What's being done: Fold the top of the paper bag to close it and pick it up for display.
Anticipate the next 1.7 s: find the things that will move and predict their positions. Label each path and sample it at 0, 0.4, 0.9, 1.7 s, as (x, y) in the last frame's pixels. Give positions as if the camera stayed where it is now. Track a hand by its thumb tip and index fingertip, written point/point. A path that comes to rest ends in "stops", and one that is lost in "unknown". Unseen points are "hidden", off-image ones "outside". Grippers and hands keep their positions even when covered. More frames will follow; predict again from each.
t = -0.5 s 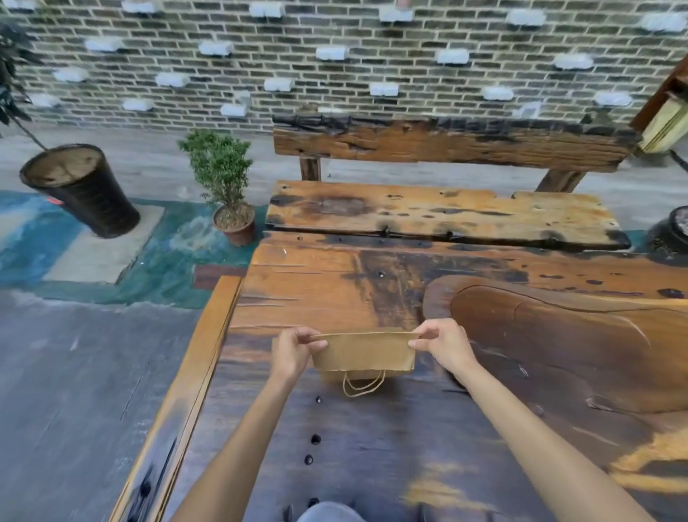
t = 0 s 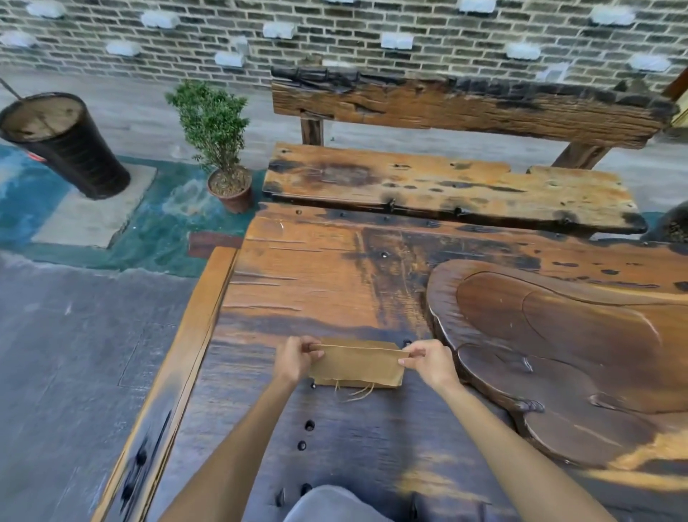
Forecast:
left hand: (321, 356)/(320, 350) (342, 354)/(341, 349) (346, 356)/(342, 354) (331, 359)/(327, 359)
right hand: (400, 368)/(402, 361) (377, 363)/(378, 351) (361, 354)/(368, 357) (379, 360)/(401, 363)

